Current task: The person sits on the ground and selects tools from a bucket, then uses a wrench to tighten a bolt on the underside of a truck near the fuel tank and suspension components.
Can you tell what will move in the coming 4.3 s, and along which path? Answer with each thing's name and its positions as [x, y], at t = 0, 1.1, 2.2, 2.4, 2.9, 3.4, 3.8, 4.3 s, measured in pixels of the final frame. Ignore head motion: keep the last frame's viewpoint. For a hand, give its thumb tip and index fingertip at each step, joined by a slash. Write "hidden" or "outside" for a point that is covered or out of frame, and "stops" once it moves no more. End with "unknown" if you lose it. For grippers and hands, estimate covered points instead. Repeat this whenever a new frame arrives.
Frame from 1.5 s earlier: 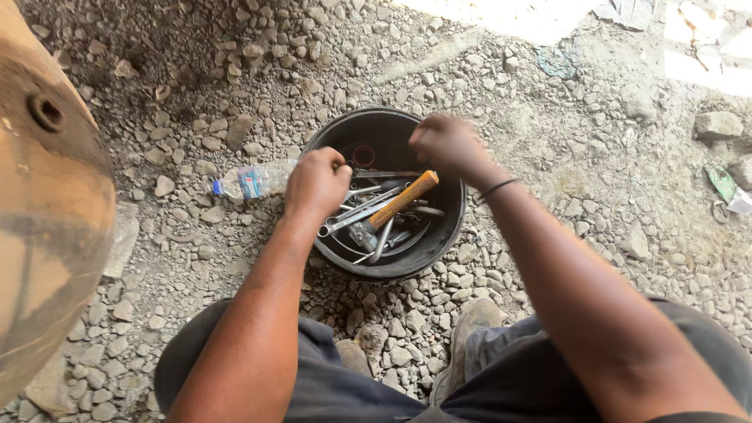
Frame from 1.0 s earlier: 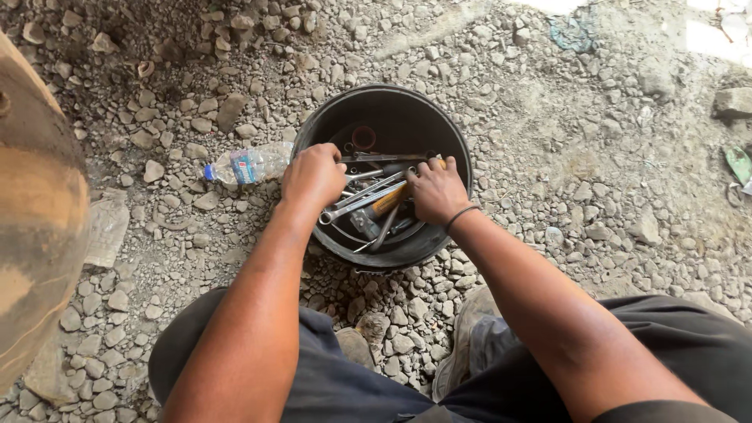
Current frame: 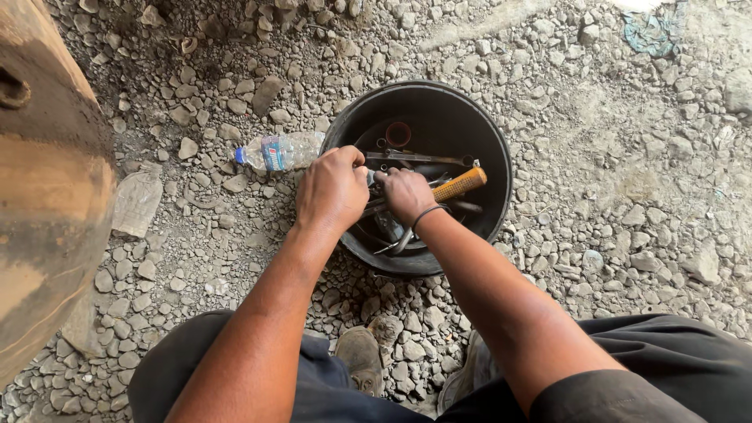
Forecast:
bent metal pipe with ribbed end: [380, 177] [423, 138] [391, 173] [388, 189] [376, 198] [374, 205] [375, 217] [361, 227]
hammer with orange handle: [449, 190] [449, 190] [449, 190] [403, 149] [384, 151] stops
L-shaped socket wrench: [404, 240] [404, 240] [411, 226] [427, 165] [408, 155] stops
left hand: [362, 169]/[358, 164] [430, 145]/[433, 119] [405, 155]/[403, 159] [406, 166]/[403, 165] [399, 183]/[392, 185] [398, 183]/[398, 186] [401, 185]/[409, 194] [390, 190]/[402, 200]
right hand: [390, 189]/[379, 178] [453, 120]/[455, 107] [429, 194]/[422, 199] [426, 167]/[412, 169] [422, 217]/[421, 220] [417, 215]/[422, 219] [417, 215]/[417, 218] [415, 212]/[416, 217]

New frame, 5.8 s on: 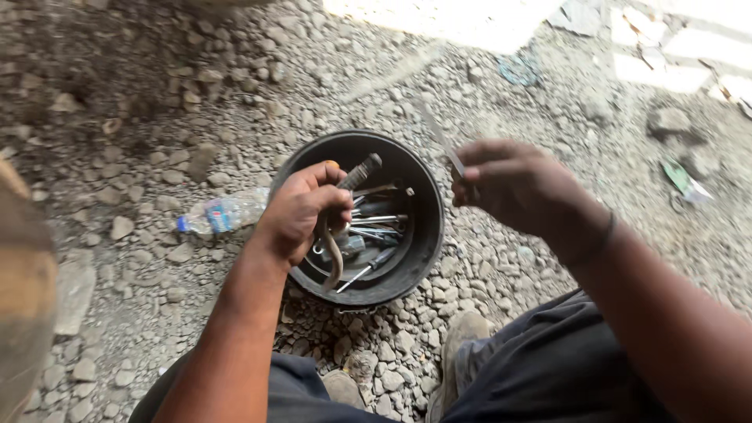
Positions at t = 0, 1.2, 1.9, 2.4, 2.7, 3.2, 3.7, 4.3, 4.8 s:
bent metal pipe with ribbed end: [325, 221] [350, 278] [339, 297] [330, 307] [322, 311] [324, 281] [317, 241] [332, 269] [340, 291]
hacksaw blade: [442, 139] [425, 187] [432, 175] [431, 173] [432, 175] [401, 186] stops
left hand: [348, 192]/[348, 186] [375, 228]/[366, 176] [384, 223]/[383, 200] [388, 239]/[388, 215] [384, 245]/[384, 230] [352, 209]/[350, 205] [340, 205]/[337, 204] [356, 219]/[361, 203] [365, 219]/[370, 220]
right hand: [469, 172]/[451, 163] [395, 205]/[389, 201] [406, 217]/[391, 203] [417, 226]/[407, 216] [416, 228]/[412, 220] [405, 229]/[401, 228] [390, 258]/[393, 258] [388, 212]/[385, 211] [386, 212]/[377, 206]

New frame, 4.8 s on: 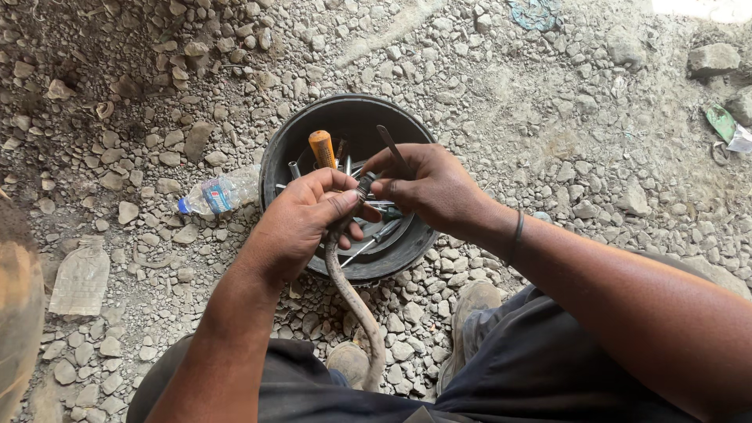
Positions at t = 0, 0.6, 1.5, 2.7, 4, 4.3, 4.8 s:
bent metal pipe with ribbed end: [334, 268] [312, 272] [340, 260] [323, 258] [340, 203] [356, 193] [348, 200]
hacksaw blade: [392, 150] [422, 139] [376, 177] [400, 158] [370, 162] [407, 146] [394, 168]
left hand: [355, 191]/[362, 192] [328, 173]/[347, 178] [349, 192]/[356, 185] [370, 212]/[359, 197] [334, 179]/[335, 166] [354, 188]/[353, 170] [341, 175]/[337, 179]
right hand: [378, 183]/[369, 177] [400, 137]/[384, 166] [372, 190]/[365, 159] [384, 204]/[373, 189] [397, 139]/[382, 154] [410, 143]/[392, 147] [388, 168]/[376, 175]

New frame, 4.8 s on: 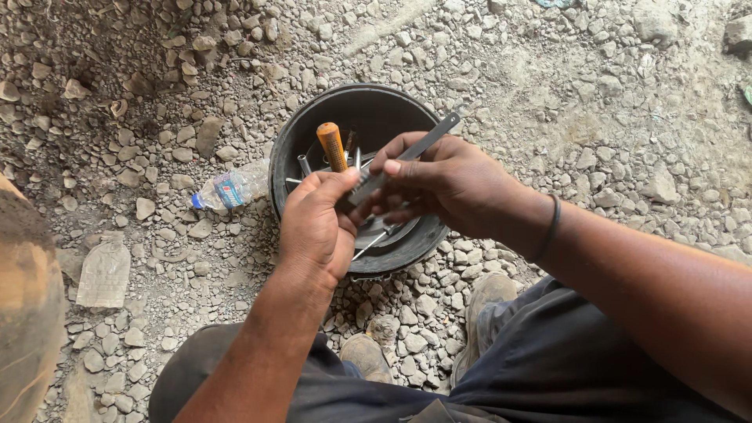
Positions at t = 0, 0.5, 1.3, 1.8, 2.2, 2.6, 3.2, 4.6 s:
bent metal pipe with ribbed end: [356, 194] [365, 148] [378, 145] [383, 139] [377, 134] [378, 136] [379, 133] [380, 151]
hacksaw blade: [402, 161] [414, 145] [423, 171] [426, 179] [420, 208] [419, 167] [422, 181] [409, 146]
left hand: [348, 168]/[345, 172] [342, 161]/[357, 156] [335, 174]/[351, 146] [335, 176]/[350, 146] [328, 177]/[342, 144] [323, 180]/[343, 144] [323, 180]/[343, 143] [346, 191]/[362, 154]
right hand: [395, 161]/[384, 169] [396, 165]/[385, 162] [376, 202]/[369, 192] [373, 205]/[371, 194] [370, 216]/[367, 202] [372, 202]/[357, 196] [369, 210]/[359, 198] [381, 191]/[373, 197]

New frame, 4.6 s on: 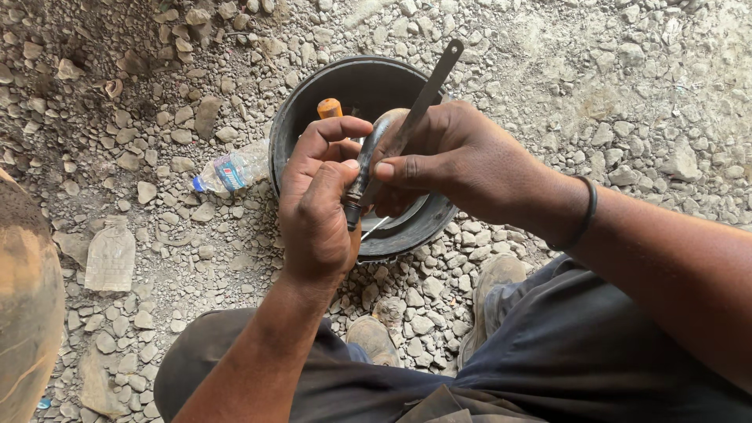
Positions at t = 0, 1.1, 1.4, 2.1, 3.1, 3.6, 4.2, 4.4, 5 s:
bent metal pipe with ribbed end: [383, 125] [397, 106] [395, 104] [396, 102] [399, 98] [398, 97] [401, 88] [402, 84] [358, 65]
hacksaw blade: [414, 118] [423, 100] [419, 99] [421, 100] [427, 88] [430, 92] [436, 89] [438, 88] [454, 66]
left hand: [347, 168]/[364, 129] [353, 156]/[363, 132] [352, 177]/[366, 128] [350, 174]/[365, 128] [358, 162]/[376, 112] [345, 166]/[371, 113] [343, 169]/[369, 107] [341, 167]/[368, 104] [312, 152]/[328, 90]
right hand: [385, 168]/[376, 175] [386, 150]/[380, 161] [386, 149]/[380, 157] [386, 151]/[380, 159] [388, 142]/[379, 151] [384, 148]/[376, 149] [384, 148]/[375, 147] [384, 149]/[377, 145] [421, 113]/[415, 123]

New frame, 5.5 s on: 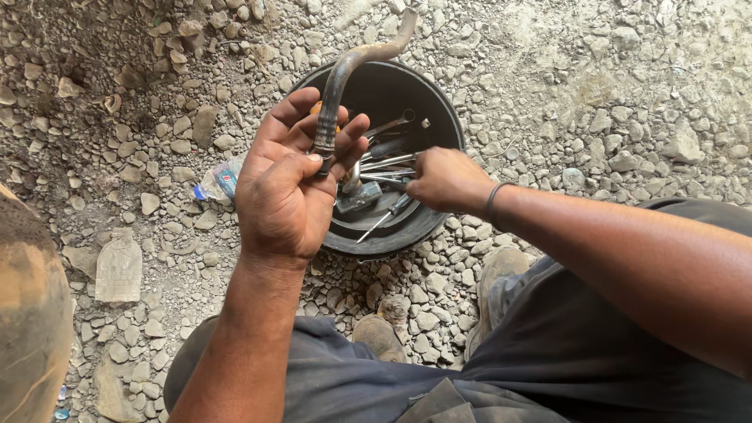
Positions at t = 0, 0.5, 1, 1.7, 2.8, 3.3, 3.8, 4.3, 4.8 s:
bent metal pipe with ribbed end: [345, 65] [357, 63] [370, 61] [371, 68] [384, 81] [342, 73] [354, 74] [373, 78] [366, 79]
left hand: [312, 159]/[312, 93] [323, 169]/[317, 99] [324, 174]/[321, 101] [317, 180]/[317, 106] [316, 182]/[336, 118] [312, 181]/[320, 127] [313, 185]/[329, 124] [320, 181]/[335, 115] [319, 190]/[325, 115]
right hand: [408, 186]/[423, 187] [353, 159]/[347, 172] [355, 167]/[351, 173] [354, 166]/[352, 178] [353, 161]/[351, 178] [348, 179]/[368, 197] [355, 179]/[369, 195] [364, 181]/[367, 197] [364, 185]/[362, 198]

